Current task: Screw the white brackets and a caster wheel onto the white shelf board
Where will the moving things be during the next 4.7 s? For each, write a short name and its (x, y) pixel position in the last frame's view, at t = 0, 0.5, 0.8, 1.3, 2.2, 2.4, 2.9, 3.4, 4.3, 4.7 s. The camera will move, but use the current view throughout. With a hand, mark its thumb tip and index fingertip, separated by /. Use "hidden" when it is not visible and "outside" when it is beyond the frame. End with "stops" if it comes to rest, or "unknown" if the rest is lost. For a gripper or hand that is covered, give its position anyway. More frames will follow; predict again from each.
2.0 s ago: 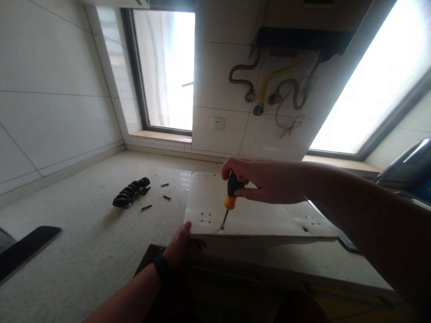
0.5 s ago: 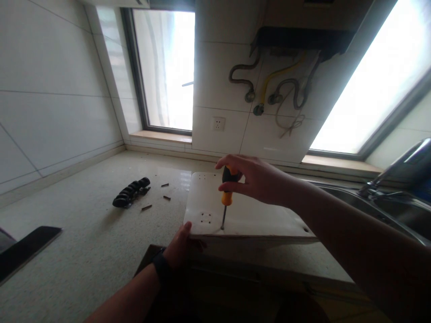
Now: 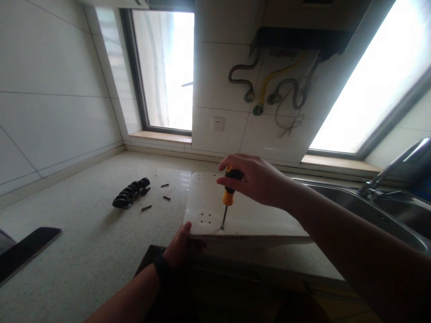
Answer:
orange and black screwdriver: (228, 196) (229, 196) (226, 197) (228, 196) (226, 197) (228, 195) (228, 196) (231, 196) (225, 193) (221, 192)
left hand: (191, 221)/(203, 229) (191, 221)/(204, 228) (191, 220)/(204, 229) (191, 221)/(204, 230) (191, 221)/(204, 229) (191, 221)/(204, 228) (191, 220)/(204, 228) (191, 221)/(204, 227) (191, 221)/(204, 227) (198, 233)/(201, 228)
right hand: (219, 182)/(219, 171) (221, 179)/(225, 169) (230, 180)/(220, 167) (231, 179)/(220, 165) (228, 178)/(217, 163) (224, 181)/(224, 167) (226, 183)/(221, 168) (224, 184)/(224, 168) (225, 174)/(215, 160) (219, 175)/(213, 156)

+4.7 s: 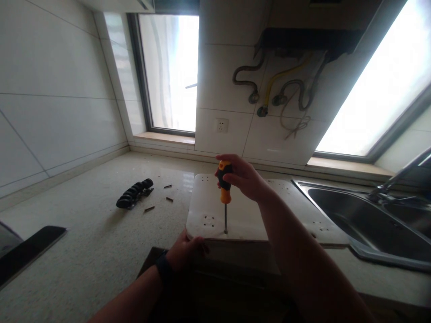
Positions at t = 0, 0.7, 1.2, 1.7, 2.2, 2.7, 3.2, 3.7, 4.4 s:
orange and black screwdriver: (226, 195) (234, 195) (238, 196) (243, 196) (242, 199) (237, 196) stops
white shelf board: (255, 210) (249, 214) (251, 213) (253, 210) (250, 211) (253, 211) (255, 212) (253, 212) (247, 215)
right hand: (224, 178)/(217, 158) (233, 181)/(234, 159) (238, 182)/(242, 161) (244, 179)/(253, 164) (243, 184)/(253, 166) (241, 183)/(244, 163) (242, 189)/(242, 166) (240, 189)/(237, 162) (237, 189)/(240, 164)

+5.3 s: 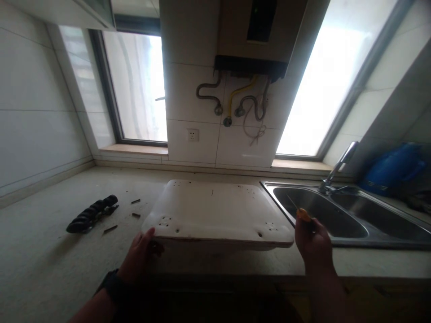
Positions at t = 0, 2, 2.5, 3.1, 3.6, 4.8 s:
orange and black screwdriver: (302, 214) (292, 234) stops
white shelf board: (214, 211) (219, 212) (226, 209) (230, 212) stops
dark metal screw: (110, 229) (108, 226) (244, 235) (261, 233) (260, 232) (261, 239)
left hand: (155, 227)/(158, 236) (102, 229)/(100, 225) (243, 232)/(243, 230) (263, 230)/(261, 229) (262, 230)/(259, 228) (265, 239)/(267, 239)
right hand: (312, 220)/(310, 216) (289, 238)/(293, 230) (291, 237)/(296, 232) (302, 230)/(301, 231) (302, 229)/(299, 229) (303, 228)/(298, 229)

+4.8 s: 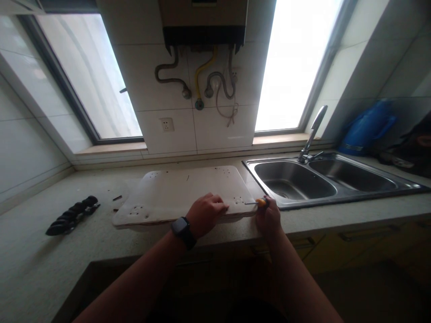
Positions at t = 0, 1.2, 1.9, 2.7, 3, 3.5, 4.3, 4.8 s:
orange and black screwdriver: (260, 203) (261, 205) (245, 197) (212, 198) (202, 202) (177, 204) (186, 198) (184, 203)
white shelf board: (187, 192) (187, 194) (171, 201) (160, 204) stops
dark metal screw: (225, 211) (224, 209) (224, 209) (195, 229) stops
left hand: (225, 210)/(229, 210) (212, 221)/(226, 227) (183, 228)/(192, 243) (177, 231)/(187, 244) (179, 235)/(193, 241) (198, 255)/(210, 254) (214, 299)/(231, 290) (211, 285)/(227, 277)
right hand: (267, 196)/(264, 197) (263, 197)/(262, 199) (254, 185)/(265, 175) (216, 188)/(223, 166) (208, 198)/(208, 177) (183, 195)/(165, 177) (184, 181)/(173, 167) (187, 187)/(167, 169)

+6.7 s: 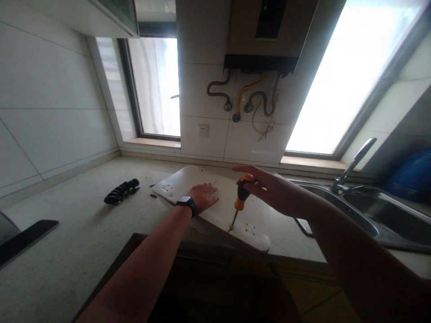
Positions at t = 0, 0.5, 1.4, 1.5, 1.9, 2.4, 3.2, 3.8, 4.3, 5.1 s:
right hand: (245, 184)/(234, 174) (250, 188)/(237, 173) (240, 181)/(242, 175) (242, 186)/(234, 169) (244, 187)/(245, 171) (243, 187)/(245, 168) (244, 187)/(240, 172) (239, 191)/(244, 177) (240, 193)/(243, 176) (249, 194)/(239, 173)

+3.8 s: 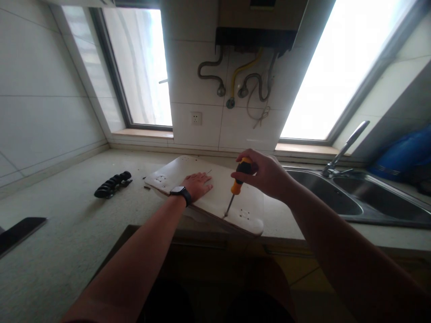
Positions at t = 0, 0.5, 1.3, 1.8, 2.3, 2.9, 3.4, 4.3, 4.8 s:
right hand: (232, 178)/(237, 164) (233, 180)/(236, 163) (242, 180)/(231, 160) (240, 177)/(231, 153) (238, 176)/(228, 157) (238, 178)/(229, 158) (241, 176)/(233, 155) (239, 176)/(237, 151) (234, 179)/(239, 156)

